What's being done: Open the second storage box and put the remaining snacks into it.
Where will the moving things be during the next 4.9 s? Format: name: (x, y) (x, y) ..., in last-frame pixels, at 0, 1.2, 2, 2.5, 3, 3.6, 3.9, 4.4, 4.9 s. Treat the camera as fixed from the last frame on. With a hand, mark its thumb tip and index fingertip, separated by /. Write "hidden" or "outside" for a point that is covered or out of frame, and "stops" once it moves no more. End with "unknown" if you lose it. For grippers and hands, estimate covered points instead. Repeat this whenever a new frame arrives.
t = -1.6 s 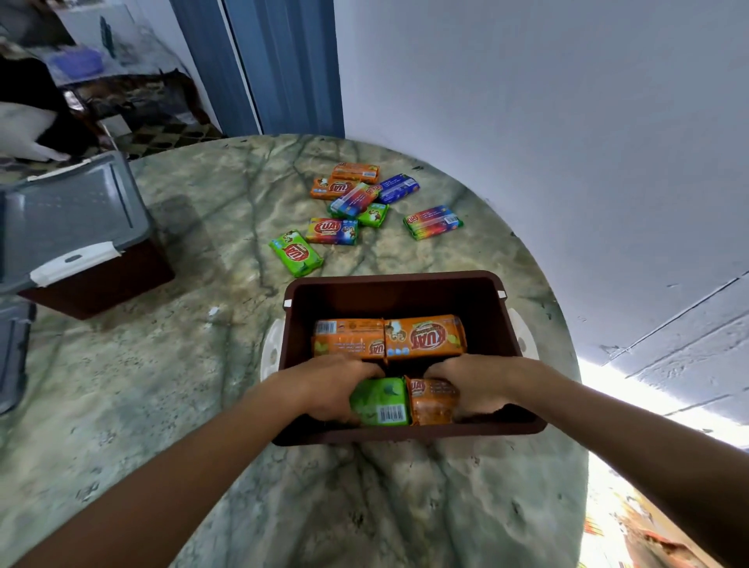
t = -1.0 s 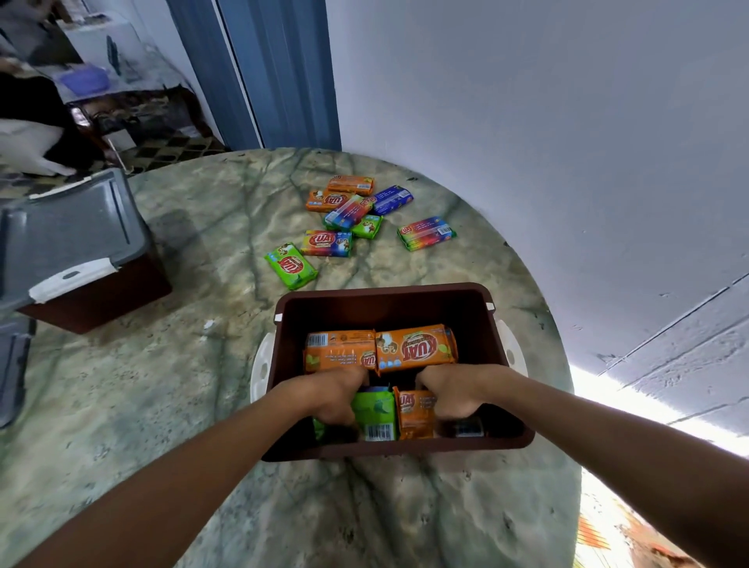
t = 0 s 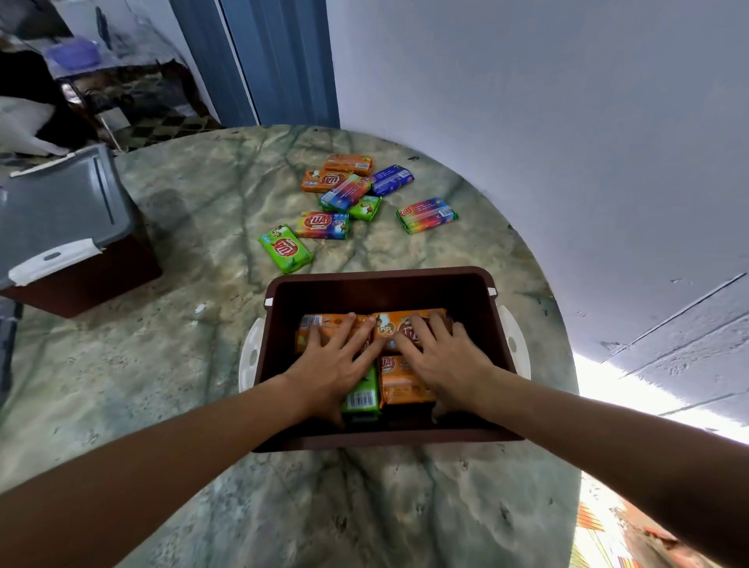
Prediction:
green snack pack with barcode: (360, 392) (355, 380) (361, 378) (361, 378) (361, 378) (353, 379) (358, 378) (359, 377) (344, 378)
orange snack pack with barcode: (405, 382) (410, 379) (389, 379) (389, 379) (389, 379) (414, 375) stops
left hand: (348, 418)/(383, 325) (365, 403)/(339, 311) (368, 401)/(363, 312) (352, 359)/(342, 343) (347, 404)/(356, 312) (337, 400)/(340, 313) (373, 408)/(343, 312) (372, 397)/(344, 312) (358, 374)/(348, 304)
right hand: (429, 414)/(395, 321) (405, 350)/(419, 319) (401, 388)/(415, 349) (388, 335)/(396, 341) (379, 413)/(380, 319) (395, 336)/(423, 315) (394, 373)/(428, 305) (397, 376)/(409, 326) (408, 355)/(416, 324)

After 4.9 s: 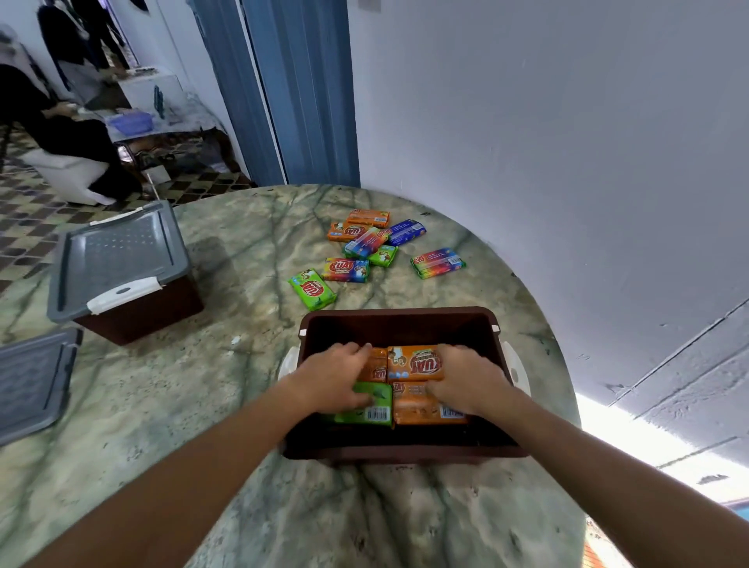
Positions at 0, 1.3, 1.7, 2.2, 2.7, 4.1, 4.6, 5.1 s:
green snack pack with barcode: (365, 403) (340, 371) stops
orange snack pack with barcode: (426, 403) (407, 356) stops
green snack pack: (312, 289) (318, 284) (314, 300) (342, 288) (346, 329) (339, 326) stops
rainbow snack pack: (438, 262) (430, 260) (428, 275) (403, 273) (383, 321) (392, 318) stops
rainbow snack pack with logo: (345, 271) (345, 271) (345, 271) (345, 271) (345, 271) (352, 274) (358, 291) (350, 292)
rainbow snack pack: (366, 242) (366, 242) (366, 242) (366, 242) (366, 242) (365, 246) (361, 266) (386, 254)
left hand: (378, 398)/(369, 337) (303, 270)/(325, 259) (309, 293)/(326, 285) (348, 308)/(347, 258) (333, 332)/(337, 329) (350, 260)/(353, 251) (352, 286)/(349, 262) (345, 291)/(348, 253)
right hand: (422, 383)/(430, 356) (436, 260)/(427, 247) (436, 282)/(426, 264) (408, 293)/(390, 257) (396, 328)/(387, 321) (384, 238)/(375, 234) (375, 251)/(362, 237) (393, 256)/(388, 224)

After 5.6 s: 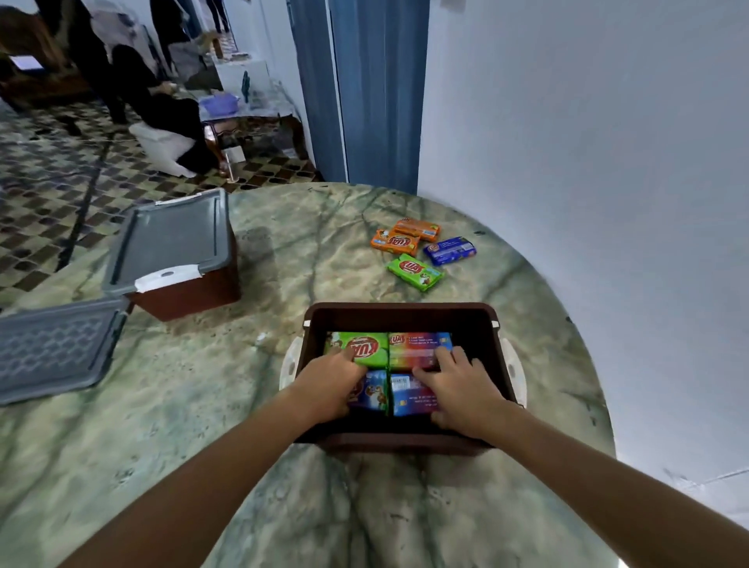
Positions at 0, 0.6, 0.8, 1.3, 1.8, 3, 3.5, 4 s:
brown storage box with white latches: (403, 377) (403, 377) (403, 377) (403, 377) (400, 377) (441, 328) stops
rainbow snack pack with logo: (369, 390) (381, 388) (384, 387) (376, 386) (371, 372) stops
rainbow snack pack: (413, 395) (418, 389) (417, 389) (413, 386) (446, 368) stops
green snack pack: (414, 272) (414, 272) (414, 272) (414, 272) (414, 272) (424, 274) (422, 266) (408, 298)
blue snack pack: (449, 249) (449, 249) (449, 249) (449, 249) (449, 249) (444, 257) (472, 258) (442, 295)
left hand: (347, 405)/(365, 370) (360, 416)/(376, 340) (369, 412)/(377, 338) (365, 418)/(372, 338) (308, 320)/(321, 340) (414, 280)/(425, 261) (415, 283)/(413, 251) (402, 303)/(392, 290)
right hand: (430, 409)/(414, 358) (434, 422)/(405, 355) (421, 429)/(405, 347) (416, 425)/(408, 347) (495, 316)/(489, 351) (457, 267)/(452, 249) (481, 278)/(474, 249) (458, 300)/(448, 291)

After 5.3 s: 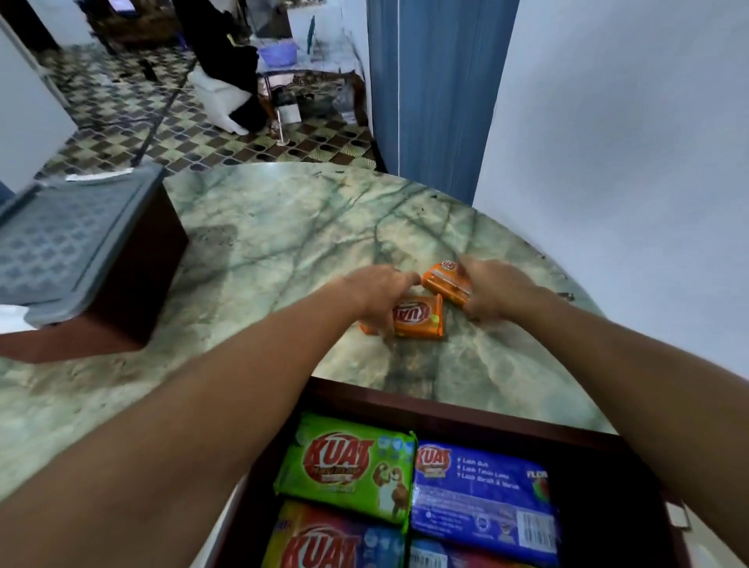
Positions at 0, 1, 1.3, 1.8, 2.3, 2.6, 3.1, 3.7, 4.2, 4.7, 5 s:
brown storage box with white latches: (456, 492) (456, 492) (456, 492) (456, 492) (456, 492) (456, 492) (456, 492) (445, 557) outside outside outside
orange snack pack with logo: (412, 316) (365, 488) (373, 478) (384, 469) (391, 463) (390, 452) outside stops
orange snack pack: (449, 282) outside (450, 567) (460, 567) (471, 532) (443, 517) outside stops
left hand: (391, 335)/(413, 281) outside/(352, 516) outside/(367, 498) outside/(398, 447) outside/(404, 445) outside/(404, 444) (356, 558)/(360, 456) (187, 496)/(227, 552) outside outside outside
right hand: (464, 301)/(457, 265) outside outside outside/(506, 462) (513, 479)/(519, 478) outside/(466, 453) outside/(475, 453) outside outside outside outside

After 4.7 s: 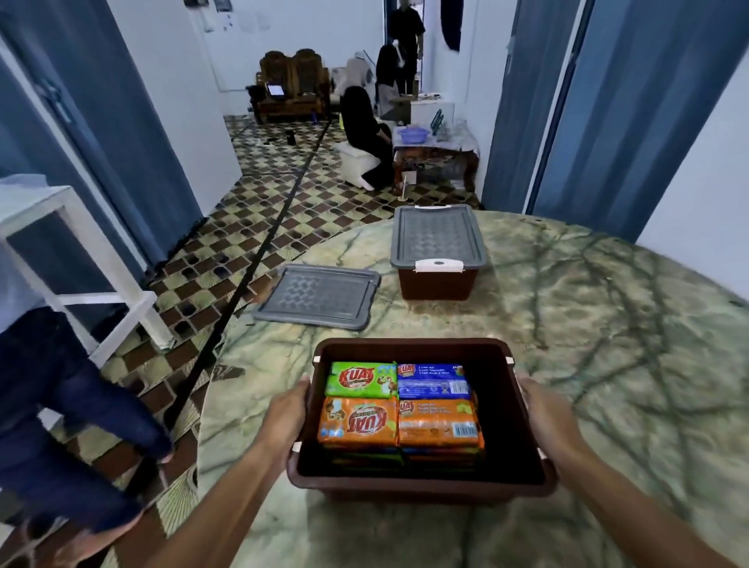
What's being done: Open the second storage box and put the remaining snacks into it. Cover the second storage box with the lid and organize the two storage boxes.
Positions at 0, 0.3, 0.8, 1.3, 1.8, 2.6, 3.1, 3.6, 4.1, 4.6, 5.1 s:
brown storage box with white latches: (419, 418) (391, 416) (376, 370) (407, 373) (444, 381) (368, 286) (368, 286) (368, 286) (368, 286) (404, 361) (416, 378)
gray plastic lid: (318, 296) (318, 296) (318, 296) (318, 296) (318, 296) (318, 296) (314, 290) (390, 259) (465, 390) stops
left hand: (309, 377)/(327, 401) (283, 371)/(302, 397) (322, 307)/(329, 332) (388, 296)/(381, 315) (461, 301)/(454, 320) (301, 270)/(305, 267) (277, 276)/(281, 269) (362, 222)/(371, 211) (442, 316)/(457, 313) (444, 316)/(456, 312) (442, 329)/(466, 309)
right hand: (521, 373)/(508, 408) (497, 370)/(480, 400) (487, 384)/(466, 392) (526, 432)/(484, 445) (526, 477)/(491, 477) (358, 274)/(364, 275) (341, 293)/(359, 284) (418, 295)/(438, 277) (472, 477)/(500, 485) (479, 462)/(487, 482) (462, 433)/(512, 482)

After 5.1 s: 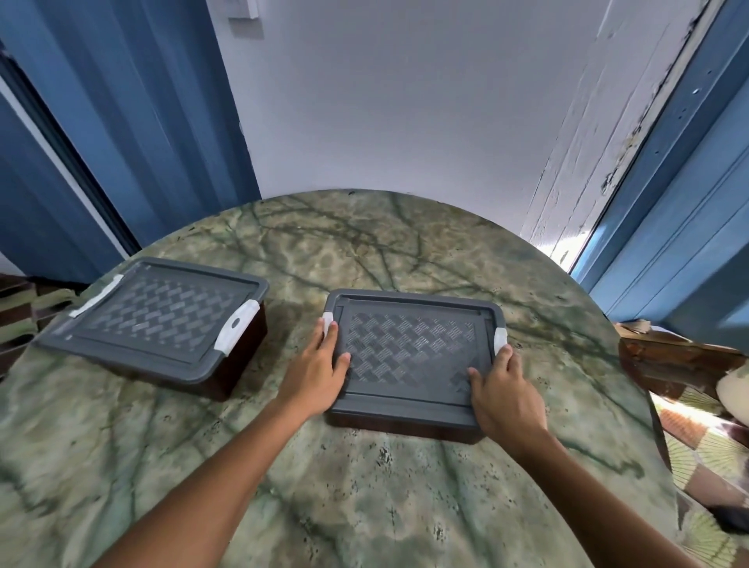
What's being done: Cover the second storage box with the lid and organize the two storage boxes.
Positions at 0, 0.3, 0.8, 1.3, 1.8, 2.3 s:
brown storage box with white latches: (410, 392) (412, 392) (428, 381) stops
brown storage box with gray lid: (161, 326) (161, 326) (161, 326) (173, 326) (195, 345) (187, 343)
gray plastic lid: (412, 357) (415, 358) (432, 355) stops
left hand: (348, 349)/(332, 317) (346, 350)/(332, 318) (133, 311)/(134, 300) (107, 320)/(96, 319) (143, 344)/(127, 321) (227, 403)/(250, 342)
right hand: (472, 365)/(509, 344) (471, 369)/(506, 348) (263, 336)/(259, 322) (227, 320)/(257, 305) (259, 342)/(276, 322) (347, 428)/(342, 347)

